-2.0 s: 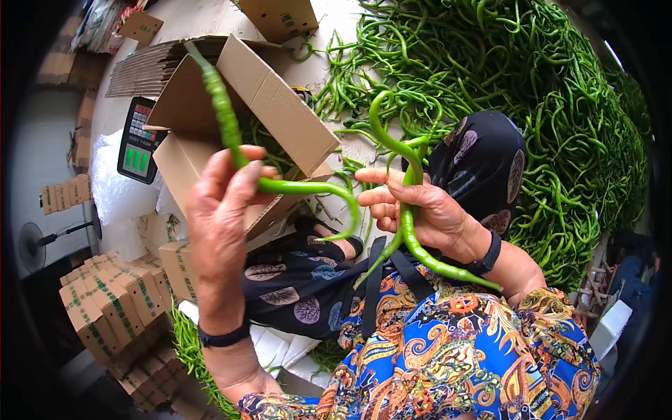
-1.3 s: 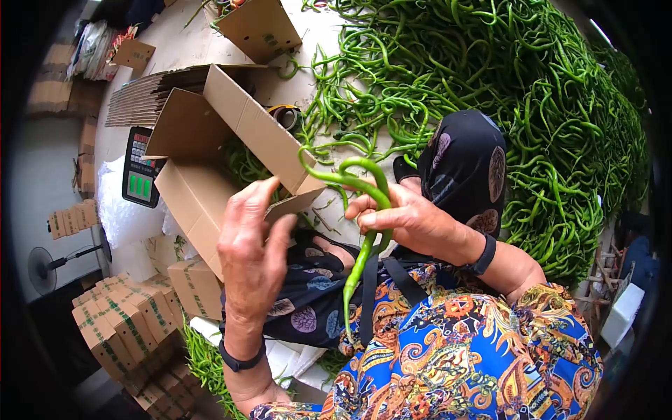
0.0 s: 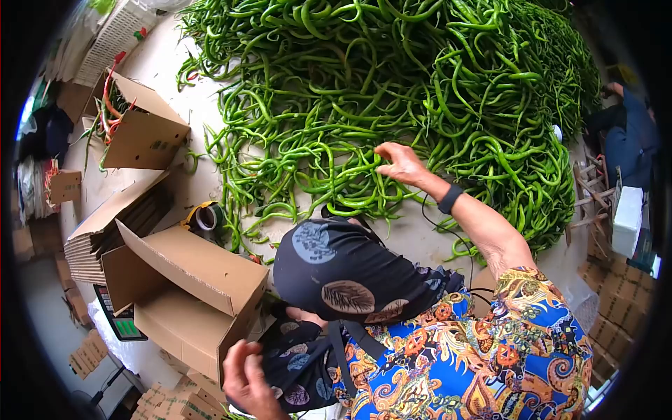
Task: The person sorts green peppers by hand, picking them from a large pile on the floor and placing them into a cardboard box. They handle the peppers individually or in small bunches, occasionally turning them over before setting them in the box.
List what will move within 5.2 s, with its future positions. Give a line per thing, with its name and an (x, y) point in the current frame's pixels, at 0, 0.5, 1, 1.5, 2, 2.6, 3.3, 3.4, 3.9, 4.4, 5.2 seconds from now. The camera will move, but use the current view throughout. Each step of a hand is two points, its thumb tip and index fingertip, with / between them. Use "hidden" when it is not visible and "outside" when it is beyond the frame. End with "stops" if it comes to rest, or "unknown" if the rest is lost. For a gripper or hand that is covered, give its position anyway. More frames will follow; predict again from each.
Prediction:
bunch of curly green peppers: hidden hidden hidden hidden hidden (367, 177) (367, 177) (371, 173) (365, 172) (361, 184) (351, 152)
left hand: (253, 356)/(243, 343) (306, 312)/(303, 310) (319, 306)/(316, 302) (336, 315)/(325, 305) (346, 323)/(339, 313) (353, 317)/(343, 310) (353, 297)/(344, 289) (353, 295)/(344, 288) (348, 286)/(342, 278) (350, 284)/(345, 275) (342, 284)/(340, 277)
right hand: (379, 169)/(377, 152) (359, 172)/(346, 158) (366, 179)/(352, 159) (375, 151)/(373, 141) (390, 178)/(401, 172) (386, 182)/(364, 157) (383, 191)/(369, 163) (383, 182)/(367, 157) (379, 172)/(366, 159) (374, 193)/(359, 168) (369, 153)/(355, 146)

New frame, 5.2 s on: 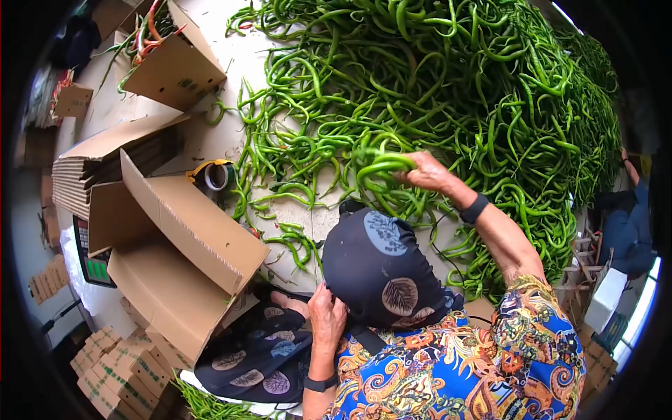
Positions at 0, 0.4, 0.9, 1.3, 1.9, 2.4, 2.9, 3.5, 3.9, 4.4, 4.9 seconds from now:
bunch of curly green peppers: (382, 168) (399, 119) (402, 303) (359, 408) (340, 359) (360, 359) (331, 332) (304, 305) (290, 302) (300, 292) (290, 313)
curved green pepper: hidden hidden (164, 219) (229, 386) (191, 376) (179, 381) (125, 336) (146, 246) hidden hidden hidden
left hand: (340, 294)/(339, 287) (337, 302)/(331, 286) (161, 389)/(140, 353) (230, 390)/(231, 367) (179, 375)/(177, 358) (177, 388)/(169, 370) (128, 340)/(118, 326) (167, 247)/(163, 240) (174, 239)/(173, 233) (167, 263)/(157, 248) (249, 363)/(242, 332)
right hand: (398, 175)/(386, 163) (412, 130)/(403, 123) (456, 311)/(387, 252) (365, 407)/(315, 375) (355, 353)/(308, 337) (388, 349)/(327, 333) (345, 321)/(309, 318) (314, 295)/(286, 293) (297, 296)/(279, 287) (308, 296)/(289, 289) (299, 323)/(279, 311)

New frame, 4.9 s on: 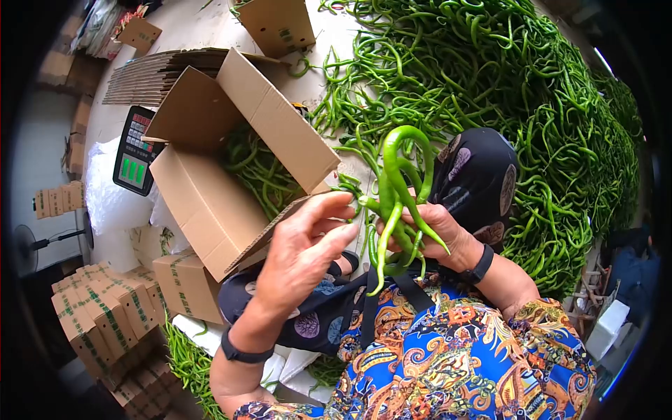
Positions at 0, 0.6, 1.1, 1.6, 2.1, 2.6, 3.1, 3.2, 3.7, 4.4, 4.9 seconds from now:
bunch of curly green peppers: (397, 197) (403, 201) (375, 253) (390, 249) (397, 251) (408, 249) (413, 249) (424, 247) (410, 262) (331, 267) (359, 261)
horseshoe-shaped green pepper: hidden hidden (356, 236) (198, 197) hidden hidden hidden hidden hidden hidden hidden
curled green pepper: (397, 142) (396, 141) (337, 221) (359, 225) (343, 223) (314, 229) (278, 322) (253, 359) hidden hidden hidden
left hand: (356, 228)/(350, 200) (210, 327)/(208, 324) (319, 280)/(287, 234) (198, 222)/(198, 206) (353, 225)/(345, 212) (316, 236)/(312, 220) (264, 313)/(256, 292) (237, 354)/(233, 342) (383, 313)/(380, 289) (342, 276)/(340, 264) (363, 286)/(353, 270)
right hand: (403, 209)/(381, 201) (414, 202)/(380, 200) (385, 279)/(358, 254) (392, 251)/(367, 247) (399, 223)/(366, 248) (411, 247)/(379, 249) (415, 221)/(387, 234) (429, 206)/(406, 218) (405, 214)/(379, 232) (417, 224)/(414, 214) (384, 244)/(371, 252)

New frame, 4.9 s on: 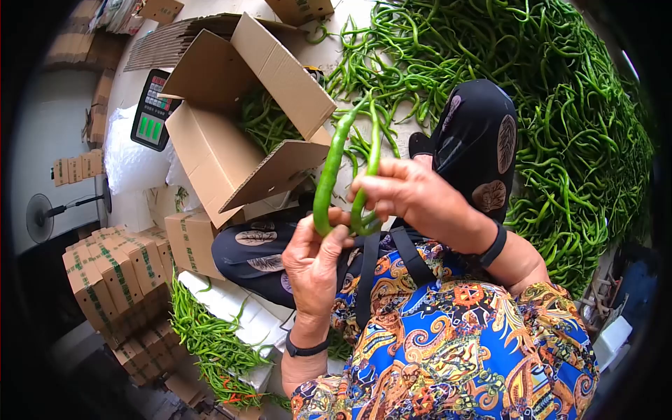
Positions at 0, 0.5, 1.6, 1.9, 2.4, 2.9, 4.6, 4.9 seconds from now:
bunch of curly green peppers: (341, 199) (345, 213) (355, 195) (260, 169) (215, 139) (234, 107) hidden hidden
left hand: (344, 229)/(337, 211) (298, 229)/(295, 215) (381, 235)/(359, 215) (280, 214)/(270, 178) (217, 172)/(216, 145) (242, 134)/(233, 108) (303, 375)/(305, 369) (302, 326)/(301, 328)
right hand: (365, 179)/(355, 191) (436, 180)/(388, 161) (378, 186)/(356, 187) (451, 144)/(422, 133) (518, 106)/(509, 99) (483, 142)/(478, 142) (495, 164)/(495, 165) (467, 162)/(481, 164)

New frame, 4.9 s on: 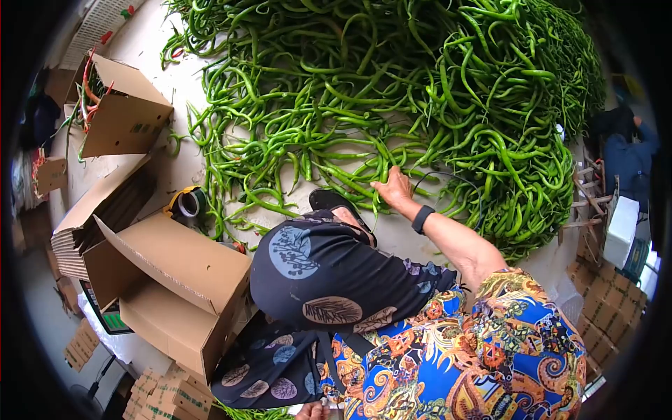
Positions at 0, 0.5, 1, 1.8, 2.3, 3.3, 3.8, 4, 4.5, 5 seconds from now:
bunch of green peppers: hidden hidden (303, 134) (286, 143) (284, 148) (238, 94) (213, 354) (264, 347) (292, 321) (297, 321)
long straight green pepper: hidden hidden hidden hidden hidden hidden (147, 340) (194, 342) (205, 347) (198, 390)
left hand: (316, 405)/(319, 403) (316, 406)/(317, 401) (297, 337)/(291, 325) (310, 306)/(299, 288) (312, 293)/(300, 273) (304, 303)/(295, 289) (202, 356)/(211, 320) (214, 335)/(221, 319) (221, 350)/(220, 340) (205, 395)/(195, 379)
right hand: (375, 184)/(392, 175) (330, 169)/(325, 136) (319, 146)/(313, 120) (301, 140)/(285, 126) (298, 142)/(288, 135) (241, 108)/(244, 106) (228, 395)/(199, 335) (270, 372)/(243, 345) (293, 332)/(277, 325) (301, 327)/(287, 327)

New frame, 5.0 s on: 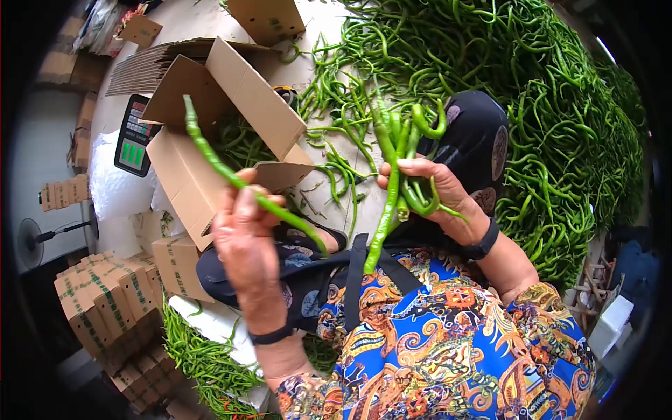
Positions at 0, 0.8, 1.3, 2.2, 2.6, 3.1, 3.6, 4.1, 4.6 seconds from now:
bunch of green peppers: (399, 163) (385, 176) (370, 187) (364, 182) (363, 183) (360, 180) (344, 195) (365, 171) (369, 163)
long straight green pepper: (239, 184) (298, 213) (323, 171) (327, 186) (278, 207) (238, 346) hidden hidden hidden
curved green pepper with long stem: hidden hidden hidden hidden hidden (346, 177) (332, 192) (295, 223) (231, 232)
left hand: (245, 190)/(246, 173) (313, 222)/(319, 213) (351, 180)/(348, 180) (371, 214)/(358, 195) (297, 211)/(301, 206) (251, 350)/(247, 343) (289, 279)/(272, 255) (291, 205)/(280, 202) (219, 207)/(215, 204)
right hand: (405, 163)/(388, 163) (392, 182)/(358, 172) (364, 192)/(345, 189) (363, 197)/(336, 173) (354, 199)/(337, 179) (355, 187)/(338, 177) (339, 207)/(323, 204) (354, 179)/(340, 167) (361, 171)/(341, 157)

